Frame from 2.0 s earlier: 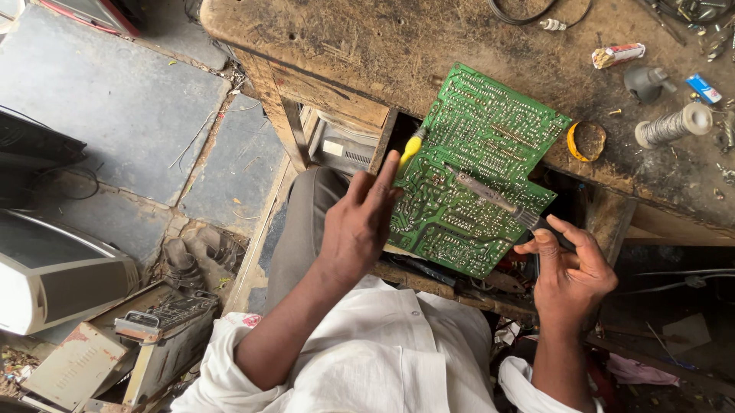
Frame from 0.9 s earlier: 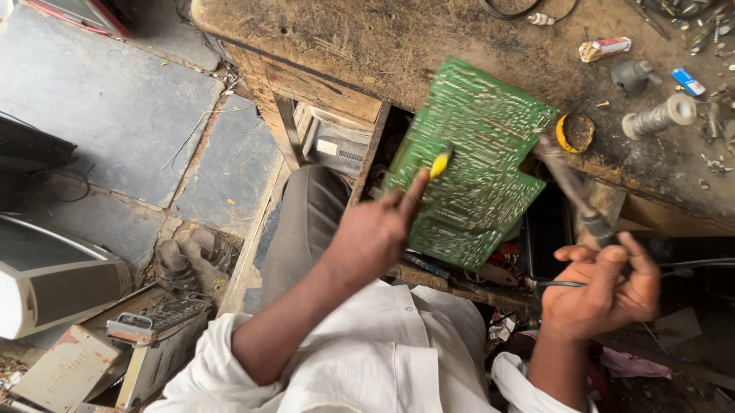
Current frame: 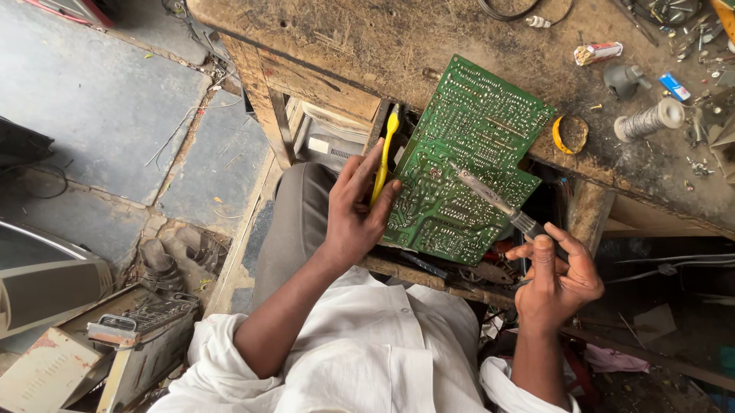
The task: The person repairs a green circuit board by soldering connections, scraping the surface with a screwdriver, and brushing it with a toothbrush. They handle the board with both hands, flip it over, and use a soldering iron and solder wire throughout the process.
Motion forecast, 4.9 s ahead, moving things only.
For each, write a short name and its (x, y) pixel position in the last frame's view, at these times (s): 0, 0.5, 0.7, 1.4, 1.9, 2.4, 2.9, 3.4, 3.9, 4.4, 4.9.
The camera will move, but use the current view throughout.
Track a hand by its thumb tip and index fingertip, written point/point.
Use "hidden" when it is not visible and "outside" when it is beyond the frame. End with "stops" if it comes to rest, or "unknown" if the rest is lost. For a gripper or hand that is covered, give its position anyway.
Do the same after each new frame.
yellow toothbrush: (387, 147) (385, 150) (384, 150) (387, 153) (407, 159) (426, 168) (436, 158) (380, 134) stops
soldering iron: (512, 213) (506, 210) (506, 211) (504, 213) (497, 212) (496, 211) (553, 217) (515, 215) (505, 213) stops
left hand: (396, 184)/(382, 141) (392, 187)/(382, 144) (392, 188)/(382, 144) (392, 190)/(383, 147) (402, 196)/(399, 156) (402, 224)/(420, 166) (416, 224)/(439, 169) (396, 170)/(374, 119) (391, 176)/(376, 126) stops
right hand: (542, 239)/(547, 226) (535, 235)/(540, 223) (534, 235)/(539, 223) (528, 233)/(533, 224) (519, 231)/(525, 220) (523, 235)/(525, 224) (581, 253)/(582, 244) (544, 243)/(548, 232) (531, 236)/(534, 225) (533, 237)/(536, 226) (525, 234)/(532, 223)

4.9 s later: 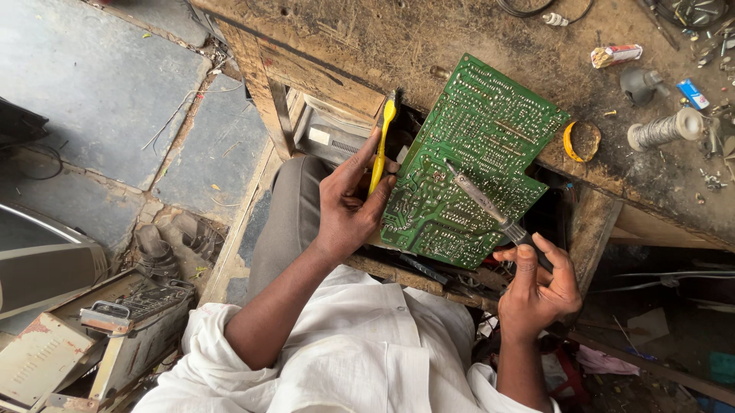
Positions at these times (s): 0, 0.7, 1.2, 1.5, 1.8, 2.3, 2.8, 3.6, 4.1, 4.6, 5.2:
yellow toothbrush: (384, 139) (427, 159) (430, 172) (447, 214) (449, 255) (382, 137) (387, 140) (395, 142) (395, 145) (395, 144) (400, 153)
soldering iron: (505, 224) (502, 221) (505, 222) (574, 227) (547, 233) (507, 222) (505, 220) (509, 211) (506, 213) (506, 208) (501, 211)
left hand: (389, 180)/(376, 129) (416, 208)/(419, 160) (399, 230)/(419, 175) (411, 239)/(440, 187) (419, 265)/(424, 258) (394, 180)/(375, 129) (395, 183)/(381, 129) (399, 184)/(390, 131) (399, 186)/(391, 133) (401, 186)/(390, 133) (400, 193)/(392, 151)
right hand: (526, 245)/(534, 235) (522, 244)/(531, 233) (530, 248)/(535, 236) (599, 270)/(601, 261) (571, 268)/(577, 259) (533, 248)/(539, 235) (531, 244)/(535, 233) (534, 230)/(538, 219) (530, 231)/(534, 220) (530, 230)/(534, 219) (523, 230)/(528, 219)

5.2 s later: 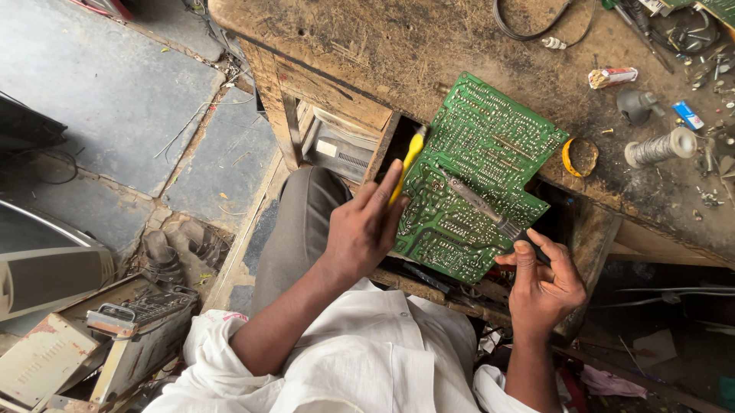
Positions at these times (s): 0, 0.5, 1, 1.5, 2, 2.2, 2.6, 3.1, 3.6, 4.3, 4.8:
yellow toothbrush: (405, 164) (428, 169) (427, 183) (422, 182) (388, 141) (392, 144) (396, 151) (399, 152) (436, 172) (444, 228) (447, 229)
soldering iron: (502, 223) (501, 224) (522, 230) (557, 246) (512, 233) (509, 230) (507, 227) (512, 224) (507, 225) (605, 245) (558, 242)
left hand: (404, 203)/(398, 162) (407, 224)/(420, 175) (399, 245)/(420, 191) (411, 241)/(420, 220) (402, 175)/(384, 133) (401, 183)/(388, 140) (402, 189)/(395, 145) (404, 190)/(396, 145) (420, 224)/(423, 176) (411, 247)/(420, 195) (419, 252)/(433, 222)
right hand: (523, 241)/(529, 231) (521, 243)/(527, 232) (547, 261)/(550, 249) (584, 283)/(583, 273) (538, 258)/(544, 246) (537, 257)/(541, 244) (531, 252)/(536, 241) (534, 244)/(540, 234) (529, 244)/(532, 234) (624, 285)/(626, 268) (586, 275)/(588, 263)

